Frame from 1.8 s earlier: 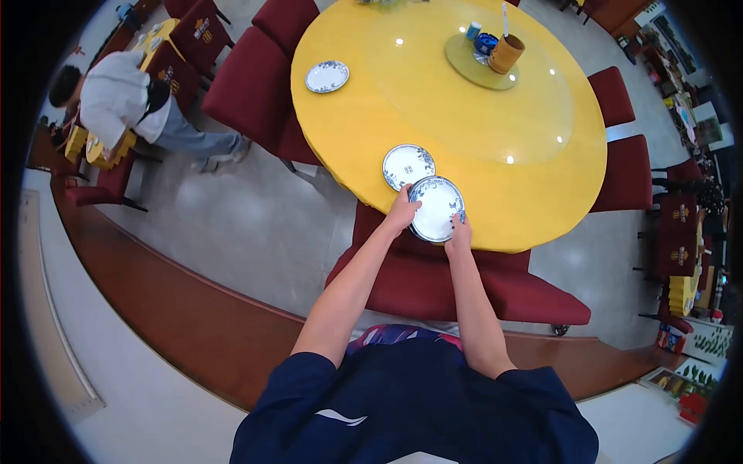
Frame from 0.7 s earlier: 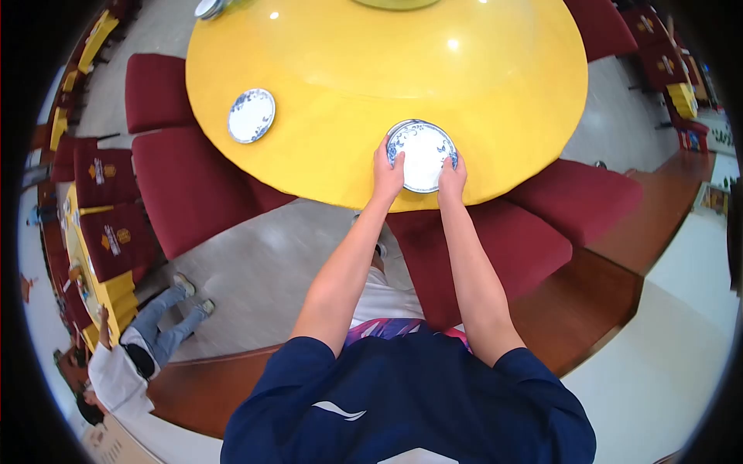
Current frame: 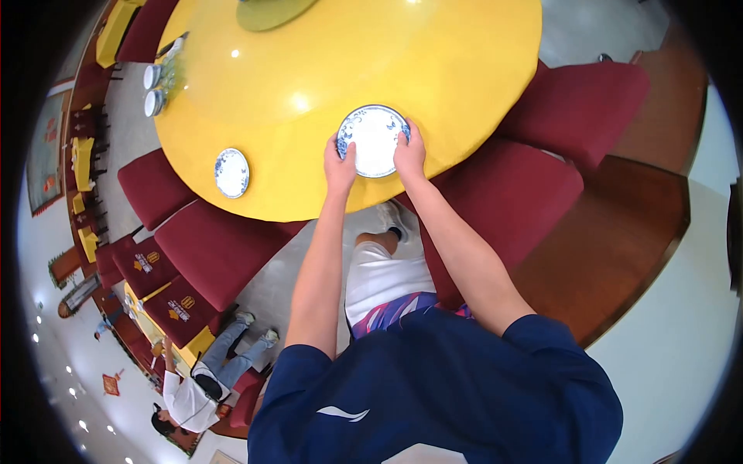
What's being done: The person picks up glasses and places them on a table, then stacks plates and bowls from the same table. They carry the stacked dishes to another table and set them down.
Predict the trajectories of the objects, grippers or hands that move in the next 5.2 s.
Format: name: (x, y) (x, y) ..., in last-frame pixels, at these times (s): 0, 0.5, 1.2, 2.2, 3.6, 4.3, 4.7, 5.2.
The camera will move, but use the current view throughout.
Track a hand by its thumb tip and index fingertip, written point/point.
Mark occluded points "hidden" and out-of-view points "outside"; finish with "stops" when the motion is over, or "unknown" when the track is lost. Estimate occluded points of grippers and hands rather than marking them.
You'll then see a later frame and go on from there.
stack of blue-and-white plates: (374, 142) (365, 143) (367, 143) (237, 193) (217, 180) (218, 180) (219, 180) (199, 165)
left hand: (351, 144)/(339, 133) (345, 151)/(334, 141) (346, 148)/(341, 138) (234, 203)/(233, 196) (214, 191)/(219, 192) (217, 192)/(225, 192) (215, 191)/(222, 189) (188, 171)/(196, 166)
right hand: (403, 132)/(410, 120) (392, 134)/(400, 121) (390, 131)/(397, 124) (236, 177)/(238, 165) (213, 162)/(214, 154) (214, 164)/(225, 158) (218, 162)/(228, 156) (203, 160)/(215, 155)

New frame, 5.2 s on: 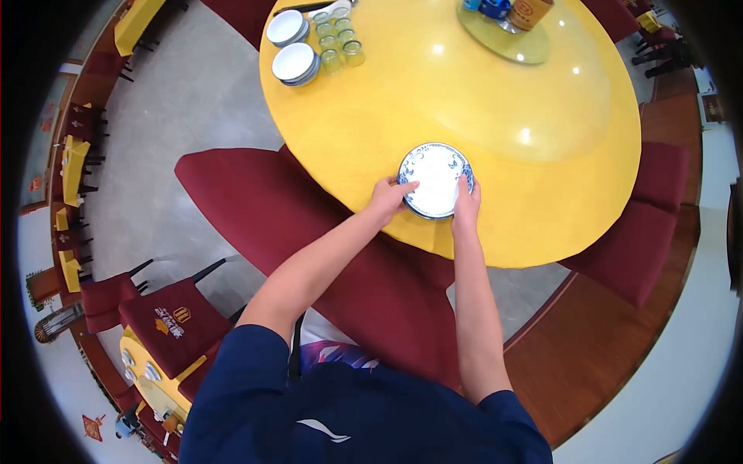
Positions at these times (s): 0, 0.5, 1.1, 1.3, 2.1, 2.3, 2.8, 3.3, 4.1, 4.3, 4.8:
stack of blue-and-white plates: (435, 181) (359, 112) (354, 104) stops
left hand: (418, 185)/(406, 182) (339, 111)/(338, 113) (320, 113)/(314, 113) (270, 168)/(273, 160) (220, 200)/(219, 199) (218, 199)/(215, 199) (220, 200)/(217, 198) (217, 201)/(213, 200) (215, 196)/(213, 195) stops
right hand: (463, 176)/(465, 175) (383, 109)/(393, 112) (388, 124)/(408, 128) (389, 246)/(397, 232) (354, 303)/(359, 311) (357, 304)/(361, 309) (357, 304)/(360, 310) (360, 306)/(361, 309) (282, 239)/(289, 245) (278, 241)/(283, 248) (279, 240)/(278, 249)

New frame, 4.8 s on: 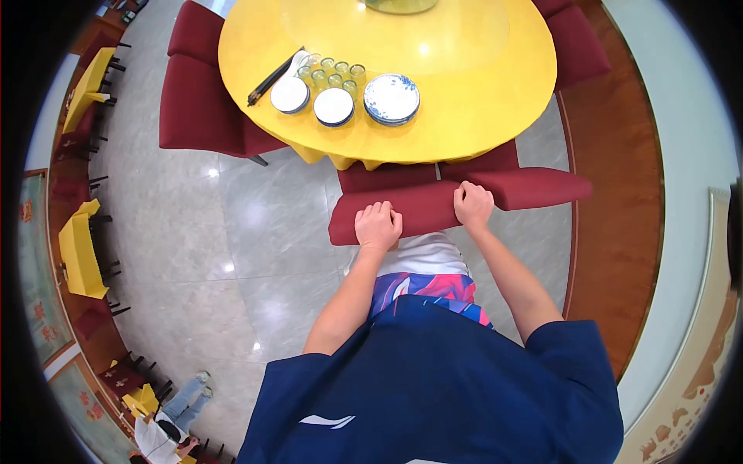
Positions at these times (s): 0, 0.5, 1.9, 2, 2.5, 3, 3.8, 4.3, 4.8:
blue-and-white plate: hidden hidden (396, 95) (400, 99) (333, 161) (245, 229) (222, 166) (237, 119) (238, 99)
blue-and-white plate: hidden hidden hidden hidden hidden hidden (399, 86) (402, 77) (258, 87)
left hand: (393, 212)/(389, 212) (394, 213)/(390, 211) (393, 200)/(391, 196) (390, 197)/(389, 194) (281, 157)/(309, 153) (215, 220)/(239, 210) (192, 155)/(217, 150) (208, 107)/(233, 107) (221, 81)/(247, 80)
right hand: (462, 188)/(465, 194) (461, 189)/(463, 194) (416, 98)/(420, 112) (420, 98)/(420, 110) (365, 157)/(364, 173) (268, 199)/(279, 221) (416, 96)/(425, 103) (420, 84)/(424, 87) (285, 76)/(288, 75)

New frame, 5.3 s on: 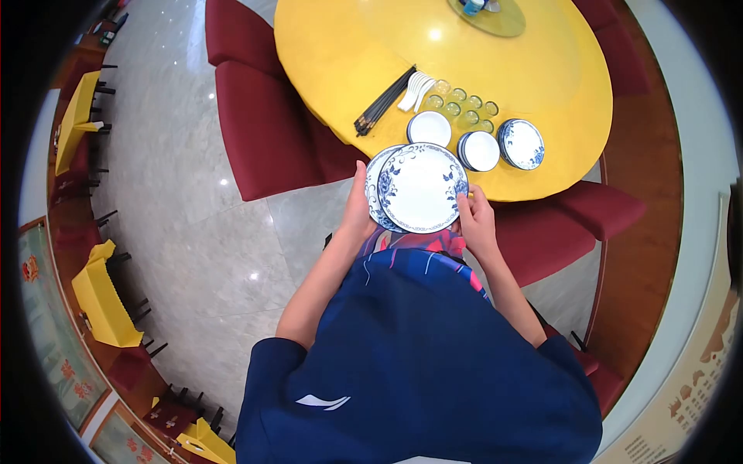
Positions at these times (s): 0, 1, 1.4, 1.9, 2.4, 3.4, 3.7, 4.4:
blue-and-white plate: (423, 188) (391, 220) (405, 217) (412, 211) (406, 212) (416, 181) (402, 191) hidden
blue-and-white plate: hidden hidden hidden hidden (524, 142) (535, 139) (451, 180) (414, 194)
left hand: (361, 161)/(399, 160) (345, 199)/(369, 188) (375, 194)/(391, 185) (393, 192)/(409, 172) (378, 193)/(397, 179) (383, 159)/(404, 157) (385, 162)/(409, 161) (381, 167)/(407, 167)
right hand: (459, 197)/(458, 188) (429, 236)/(423, 219) (438, 232)/(436, 222) (433, 239)/(442, 227) (530, 161)/(529, 173) (557, 153)/(549, 157) (486, 162)/(487, 177) (445, 178)/(460, 179)

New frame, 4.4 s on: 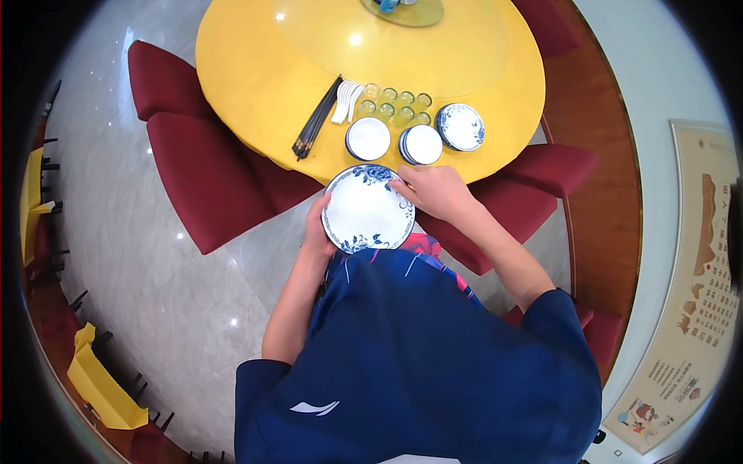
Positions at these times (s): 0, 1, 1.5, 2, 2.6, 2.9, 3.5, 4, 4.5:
blue-and-white plate: (368, 210) (375, 192) (375, 188) (363, 189) hidden hidden hidden hidden hidden
blue-and-white plate: hidden (460, 128) (482, 132) (426, 178) (370, 203) (381, 203) (364, 223) (251, 349) (199, 397)
left hand: (328, 191)/(354, 183) (343, 189)/(356, 172) (340, 186)/(356, 169) (333, 177)/(358, 163) (314, 186)/(346, 171) (320, 194)/(355, 178) (313, 241)/(333, 217) (235, 368)/(222, 350) (204, 408)/(197, 400)
right hand: (395, 186)/(411, 183) (471, 134)/(477, 146) (499, 137)/(498, 145) (465, 194)/(453, 189) (408, 216)/(413, 220) (416, 197)/(418, 158) (377, 190)/(356, 170) (239, 332)/(221, 317) (183, 392)/(174, 386)

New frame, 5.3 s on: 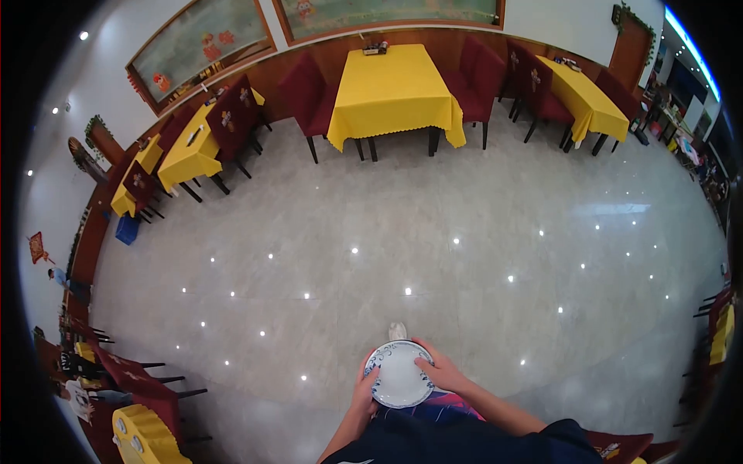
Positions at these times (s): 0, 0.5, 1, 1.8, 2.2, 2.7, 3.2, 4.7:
blue-and-white plate: (401, 374) (393, 240) (397, 146) (386, 87) (393, 80) (394, 68) (395, 69) hidden
left hand: (379, 368)/(376, 351) (377, 233)/(379, 222) (386, 139)/(385, 138) (375, 85)/(379, 86) (385, 77)/(386, 79) (388, 66)/(387, 67) (389, 68)/(387, 68) (412, 137)/(410, 138)
right hand: (418, 358)/(415, 338) (411, 230)/(413, 218) (411, 139)/(411, 134) (395, 82)/(397, 83) (402, 77)/(404, 78) (401, 65)/(402, 66) (401, 66)/(404, 65) (355, 202)/(356, 206)

